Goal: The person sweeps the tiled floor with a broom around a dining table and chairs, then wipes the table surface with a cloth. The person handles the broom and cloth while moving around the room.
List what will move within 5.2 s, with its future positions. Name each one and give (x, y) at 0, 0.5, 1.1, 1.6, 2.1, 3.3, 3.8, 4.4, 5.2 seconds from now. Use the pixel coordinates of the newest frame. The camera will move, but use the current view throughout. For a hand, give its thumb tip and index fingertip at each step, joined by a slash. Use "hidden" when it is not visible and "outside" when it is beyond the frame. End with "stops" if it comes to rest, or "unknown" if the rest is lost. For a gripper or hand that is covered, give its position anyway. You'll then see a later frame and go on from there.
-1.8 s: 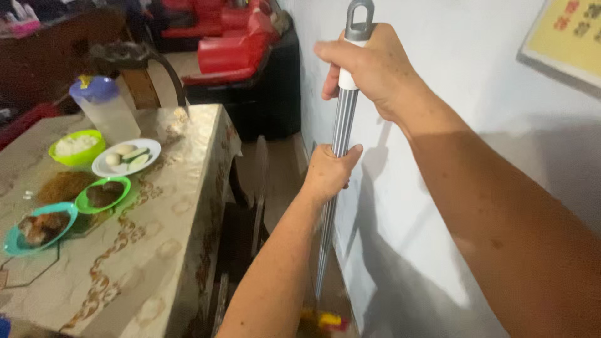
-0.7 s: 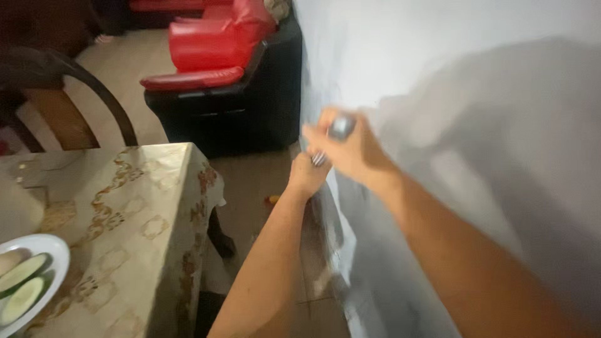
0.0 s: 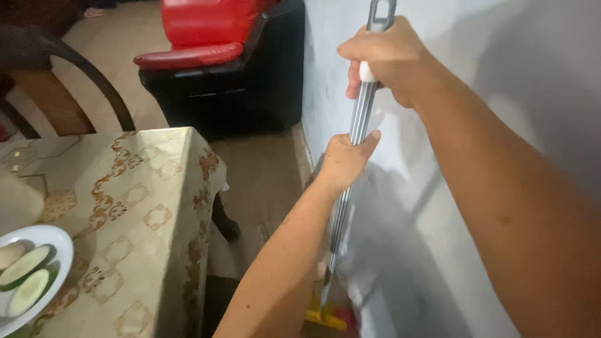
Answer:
broom with gray striped handle and yellow-red head: (346, 188) (286, 152) (312, 126) (316, 133) (274, 99) (223, 63) (270, 90) (293, 64) (308, 98)
left hand: (378, 132)/(360, 159) (307, 139)/(300, 148) (336, 109)/(327, 132) (337, 129)/(323, 120) outside/(284, 25) (234, 65)/(233, 77) (283, 93)/(284, 89) (306, 59)/(301, 70) (323, 105)/(319, 96)
right hand: (347, 53)/(355, 64) (272, 114)/(288, 124) outside/(305, 27) (307, 112)/(314, 123) outside (198, 18)/(208, 21) (262, 69)/(268, 70) (280, 18)/(286, 24) (302, 77)/(309, 80)

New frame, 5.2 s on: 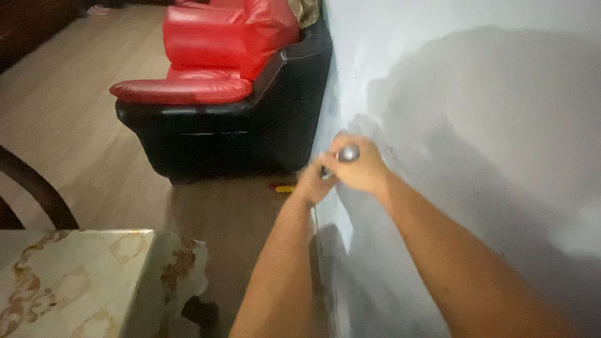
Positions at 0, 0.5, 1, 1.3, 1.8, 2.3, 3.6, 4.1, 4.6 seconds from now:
broom with gray striped handle and yellow-red head: (324, 173) (339, 266) outside outside outside outside hidden hidden hidden
left hand: (341, 178)/(336, 161) (368, 219)/(342, 254) (273, 290)/(254, 286) (277, 303)/(257, 294) outside outside/(313, 330) outside unknown
right hand: (323, 155)/(332, 158) (319, 140)/(341, 170) outside outside unknown

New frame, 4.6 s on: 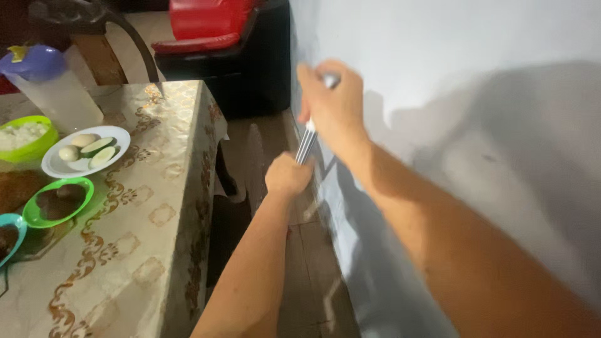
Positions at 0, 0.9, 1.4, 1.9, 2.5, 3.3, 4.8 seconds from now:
broom with gray striped handle and yellow-red head: (300, 161) (386, 327) outside outside outside outside hidden
left hand: (315, 159)/(304, 165) (413, 252)/(389, 267) (339, 301)/(326, 322) outside outside outside unknown
right hand: (301, 67)/(306, 91) (417, 111)/(424, 149) (277, 249)/(295, 292) unknown

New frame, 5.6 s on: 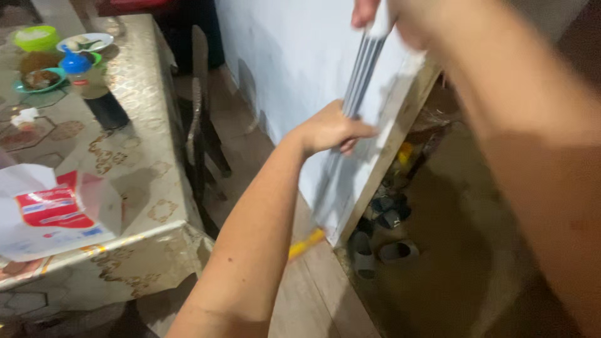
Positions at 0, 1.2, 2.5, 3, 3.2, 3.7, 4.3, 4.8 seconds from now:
broom with gray striped handle and yellow-red head: (342, 136) (308, 171) outside outside outside outside outside outside
left hand: (371, 135)/(353, 143) (345, 186)/(324, 192) outside outside outside outside outside outside

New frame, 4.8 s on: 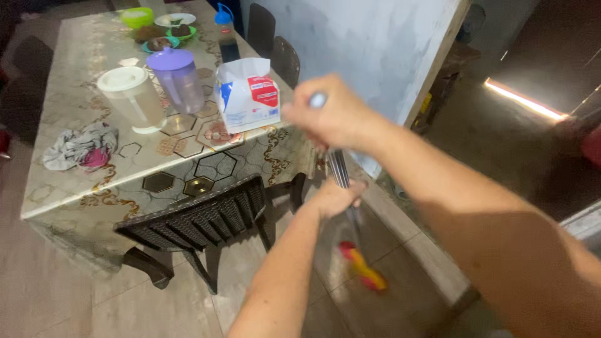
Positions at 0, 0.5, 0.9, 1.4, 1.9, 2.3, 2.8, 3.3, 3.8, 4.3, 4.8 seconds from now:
broom with gray striped handle and yellow-red head: (343, 183) (326, 183) (270, 251) (353, 271) (305, 304) (301, 285) (353, 141) (388, 171) (428, 91) (382, 73) (416, 26)
left hand: (366, 183)/(356, 197) (358, 171)/(339, 185) (295, 235)/(290, 230) (366, 239)/(359, 249) (359, 256)/(337, 271) (335, 258)/(325, 270) (367, 150)/(354, 156) (391, 182)/(383, 186) (431, 110)/(421, 112) (386, 96)/(381, 100) (418, 53)/(418, 57)

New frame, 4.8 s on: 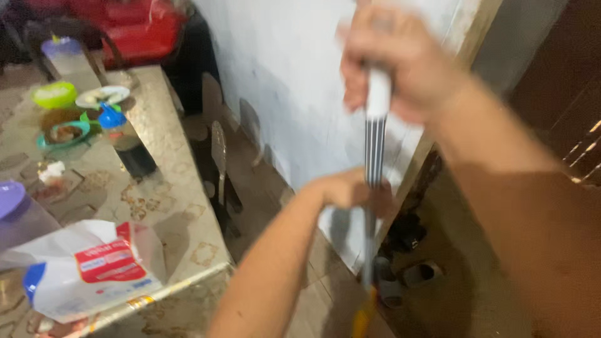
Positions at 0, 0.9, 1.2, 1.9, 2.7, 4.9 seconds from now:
broom with gray striped handle and yellow-red head: (373, 192) (375, 179) (383, 169) (303, 189) (257, 158) outside
left hand: (388, 204)/(388, 207) (391, 169)/(384, 185) (401, 152)/(390, 178) (318, 191)/(310, 197) (271, 161)/(269, 161) (403, 329)/(360, 327)
right hand: (342, 47)/(360, 68) (360, 78)/(376, 88) (348, 31)/(360, 44) (286, 117)/(298, 137) (249, 123)/(262, 132) (416, 37)/(446, 151)

